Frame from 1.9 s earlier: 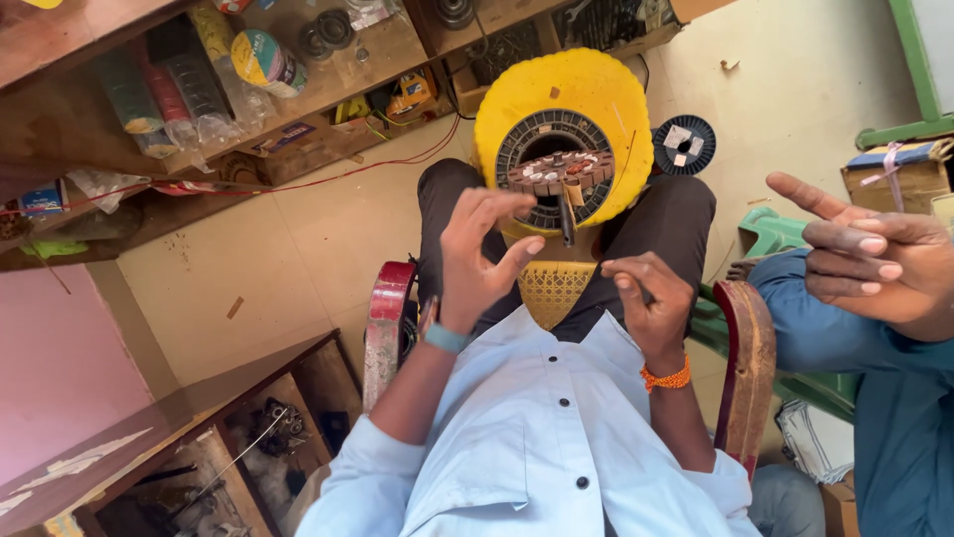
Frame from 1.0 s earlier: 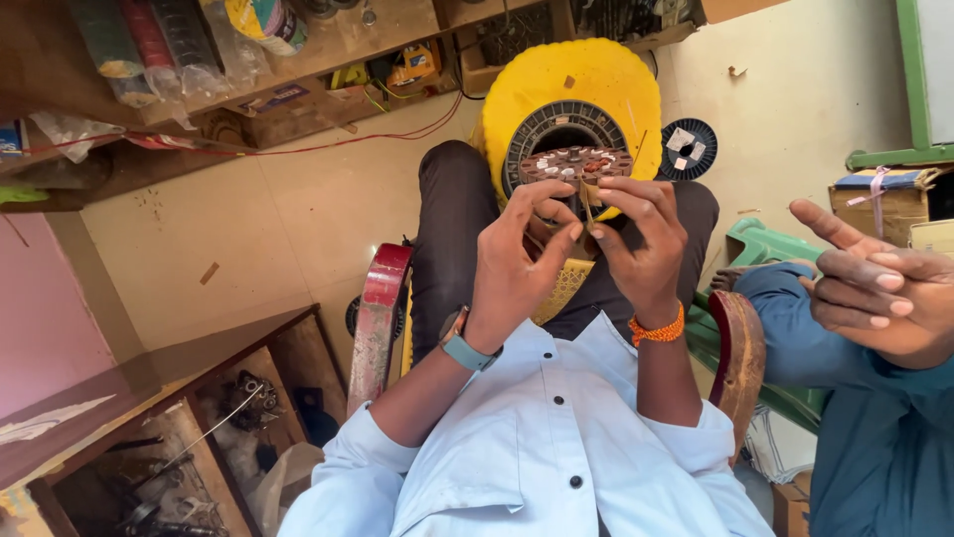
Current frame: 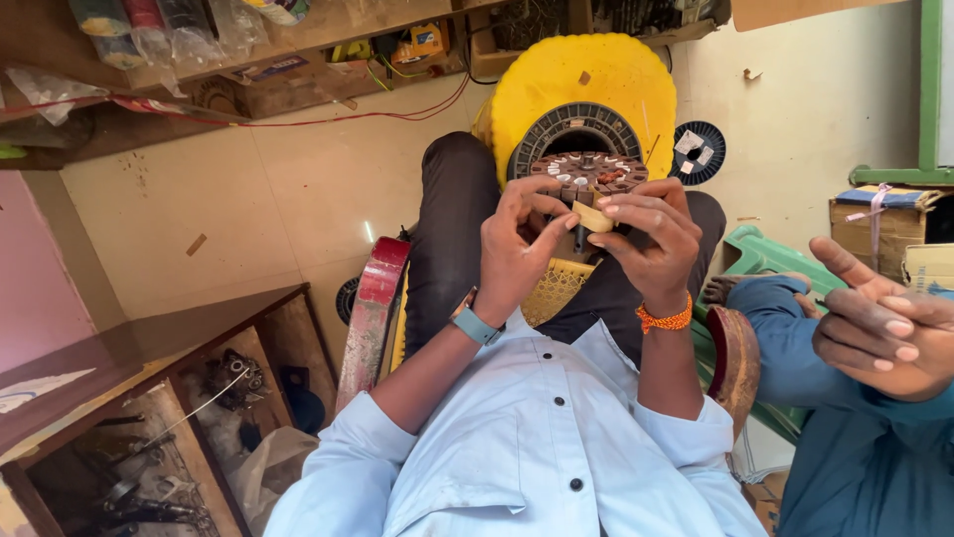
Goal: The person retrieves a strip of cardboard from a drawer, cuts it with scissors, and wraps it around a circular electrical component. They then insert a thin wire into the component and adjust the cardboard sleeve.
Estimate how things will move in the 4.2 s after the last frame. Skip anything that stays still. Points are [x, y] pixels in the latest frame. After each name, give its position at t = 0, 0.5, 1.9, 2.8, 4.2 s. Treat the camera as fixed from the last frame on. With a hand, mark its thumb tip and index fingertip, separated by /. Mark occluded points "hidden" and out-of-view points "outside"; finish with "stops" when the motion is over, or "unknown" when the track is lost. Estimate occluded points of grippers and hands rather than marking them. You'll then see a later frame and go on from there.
round slotted motor stator with shaft: [587, 175] [587, 175] [593, 172] [589, 172] [583, 148]
folded tan cardboard strip: [592, 218] [594, 212] [606, 204] [599, 199] [600, 161]
folded tan cardboard strip: hidden hidden [595, 203] [577, 200] [576, 175]
left hand: [573, 217]/[552, 183] [579, 210]/[568, 187] [578, 206]/[581, 174] [565, 208]/[572, 177] [572, 187]/[570, 154]
right hand: [583, 240]/[609, 210] [578, 233]/[603, 208] [581, 243]/[618, 192] [630, 205]/[644, 172] [575, 186]/[596, 178]

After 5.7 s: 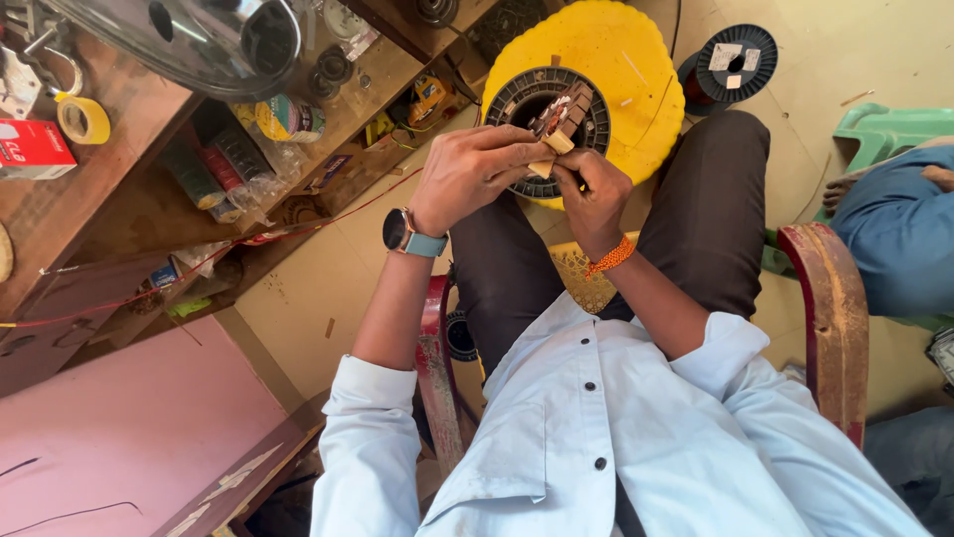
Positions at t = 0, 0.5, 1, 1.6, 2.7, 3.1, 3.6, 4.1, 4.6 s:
round slotted motor stator with shaft: [560, 119] [563, 118] [566, 114] [563, 111] [550, 126] [549, 128] [556, 120] [548, 146] [550, 155]
folded tan cardboard strip: [559, 142] [558, 147] [559, 138] [566, 130] [572, 126] [566, 127] [572, 121] [548, 147] [552, 160]
folded tan cardboard strip: [541, 167] [539, 166] [541, 156] [546, 153] [551, 149] [550, 145] [555, 138] [527, 153] [532, 166]
thin copper wire: hidden hidden hidden hidden [606, 117] [605, 95] [570, 86] [604, 146] [562, 172]
left hand: [529, 172]/[542, 150] [521, 159]/[538, 154] [528, 155]/[543, 148] [530, 154]/[549, 141] [536, 154]/[556, 136] [549, 171]/[548, 105] [569, 153]/[525, 103] [536, 169]/[504, 113] [575, 197]/[537, 129]
right hand: [555, 163]/[563, 163] [555, 165]/[563, 161] [552, 177]/[584, 152] [571, 138]/[586, 137] [628, 119]/[626, 116] [622, 98]/[615, 92] [597, 102]/[571, 86] [625, 164]/[605, 146] [573, 192]/[566, 171]

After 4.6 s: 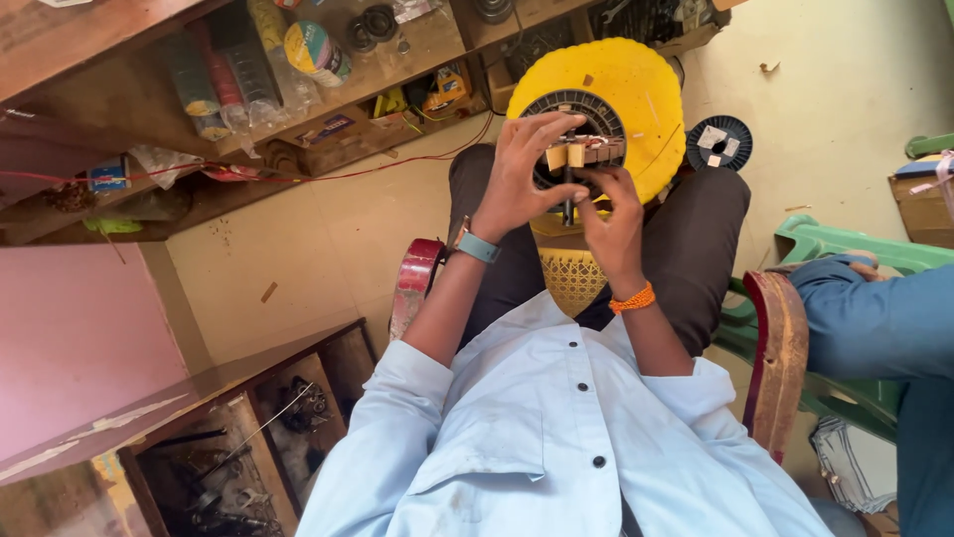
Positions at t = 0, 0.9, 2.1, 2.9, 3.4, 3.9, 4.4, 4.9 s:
thin copper wire: [578, 173] [598, 201] [576, 221] [577, 231] [603, 172] [592, 143] [619, 173] [601, 187]
left hand: [589, 194]/[578, 119] [578, 178]/[579, 142] [566, 185]/[564, 163] [562, 168]/[574, 142] [557, 174]/[572, 139] [566, 173]/[582, 139] [537, 177]/[521, 134] [564, 213]/[590, 187]
right hand: [582, 195]/[582, 173] [610, 199]/[600, 203] [583, 231]/[582, 221] [583, 237]/[582, 227] [601, 215]/[607, 174] [598, 174]/[596, 144] [617, 182]/[613, 173] [592, 213]/[598, 187]

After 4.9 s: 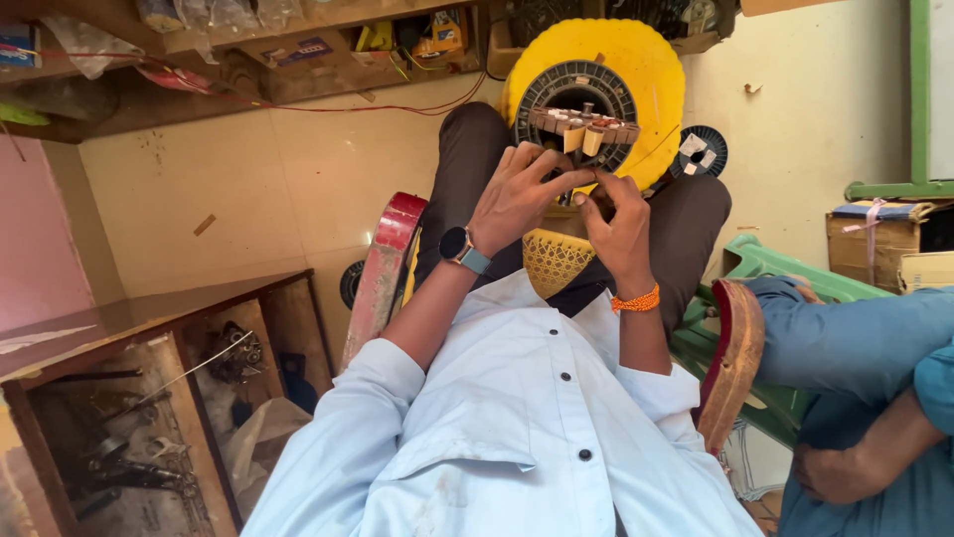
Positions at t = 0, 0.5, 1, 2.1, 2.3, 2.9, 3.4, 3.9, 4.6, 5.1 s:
thin copper wire: [596, 173] [577, 163] [614, 207] [640, 90] [640, 90] [666, 102] [636, 161] [613, 206] [580, 208] [590, 218]
left hand: [554, 192]/[588, 170] [556, 188]/[568, 178] [563, 188]/[570, 183] [592, 153]/[587, 148] [578, 166]/[555, 130] [570, 149]/[592, 112] [584, 174]/[598, 117] [581, 167]/[594, 115] [573, 162]/[595, 114] [573, 162]/[592, 99]
right hand: [581, 198]/[592, 172] [567, 203]/[580, 166] [625, 209]/[629, 207] [640, 80]/[641, 76] [640, 83]/[646, 80] [679, 95]/[678, 88] [646, 165]/[645, 160] [625, 211]/[623, 206] [585, 214]/[585, 210] [597, 220]/[592, 213]

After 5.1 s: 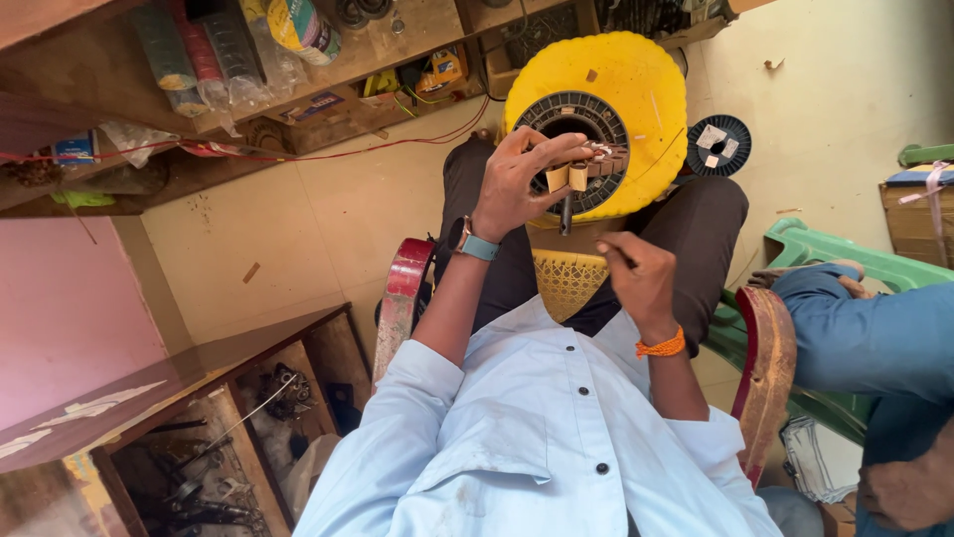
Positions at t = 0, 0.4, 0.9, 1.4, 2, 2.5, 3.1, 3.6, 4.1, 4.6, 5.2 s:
round slotted motor stator with shaft: [575, 160] [577, 161] [576, 162] [575, 167] [570, 164] [570, 164] [576, 155] [570, 144] [575, 144] [583, 140] [576, 149]
folded tan cardboard strip: [578, 178] [579, 180] [577, 180] [575, 182] [573, 183] [573, 183] [579, 170] [566, 160] [575, 158] [579, 156] [576, 164]
folded tan cardboard strip: [558, 178] [557, 182] [556, 182] [556, 181] [555, 181] [555, 181] [560, 171] [548, 161] [556, 159] [560, 156] [555, 163]
thin copper wire: [598, 242] [595, 226] [587, 229] [547, 222] [567, 237] [602, 125] [619, 102] [660, 89] [701, 122] [708, 184] [568, 256]
left hand: [572, 191]/[579, 133] [572, 189]/[564, 124] [574, 185]/[574, 134] [577, 191]/[573, 139] [563, 213]/[563, 203] [557, 178]/[557, 175] [569, 178]/[565, 172] [572, 191]/[536, 145] [559, 193]/[576, 141] [555, 199]/[580, 153] [555, 187]/[580, 147]
right hand: [605, 243]/[600, 236] [609, 238]/[593, 231] [598, 236]/[593, 226] [559, 234]/[554, 219] [578, 254]/[575, 241] [613, 109]/[608, 106] [619, 90]/[628, 89] [665, 79]/[668, 77] [718, 119]/[721, 118] [730, 176]/[739, 176] [568, 272]/[571, 259]

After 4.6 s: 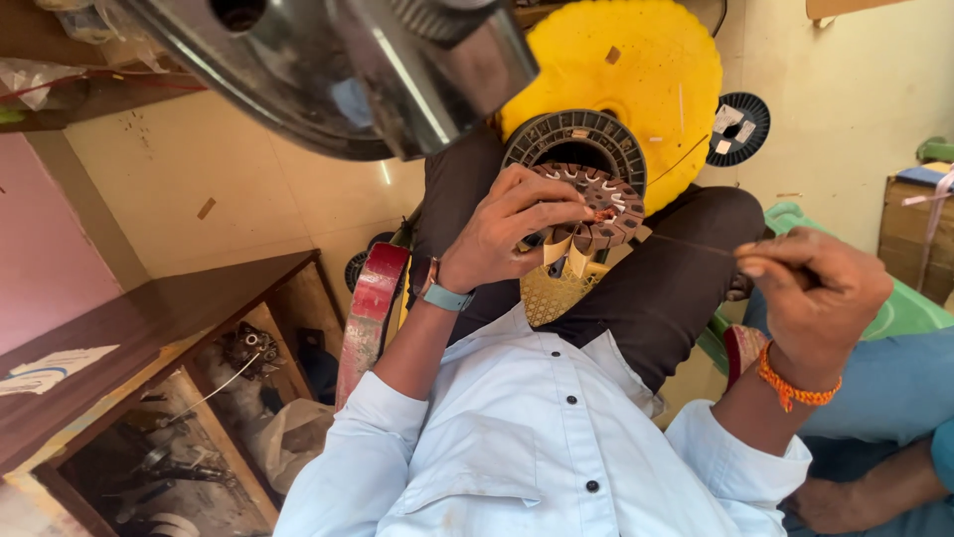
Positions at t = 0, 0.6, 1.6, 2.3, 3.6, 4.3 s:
round slotted motor stator with shaft: [586, 209] [575, 213] [574, 228] [566, 231] [583, 185] [588, 172]
folded tan cardboard strip: [578, 260] [572, 259] [573, 257] [571, 250] [594, 195] [595, 172]
folded tan cardboard strip: [556, 251] [548, 248] [549, 254] [546, 252] [569, 201] [570, 175]
thin copper wire: [715, 251] [551, 317] [572, 272] [628, 221] [588, 253] [537, 253]
left hand: [544, 241]/[580, 210] [546, 225]/[580, 198] [567, 242]/[572, 178] [546, 215]/[554, 175] [555, 187]/[573, 165] [557, 158]/[579, 141]
right hand: [742, 249]/[751, 251] [548, 333]/[554, 324] [564, 289]/[579, 274] [615, 251]/[631, 225] [596, 259]/[585, 262] [537, 266]/[538, 254]

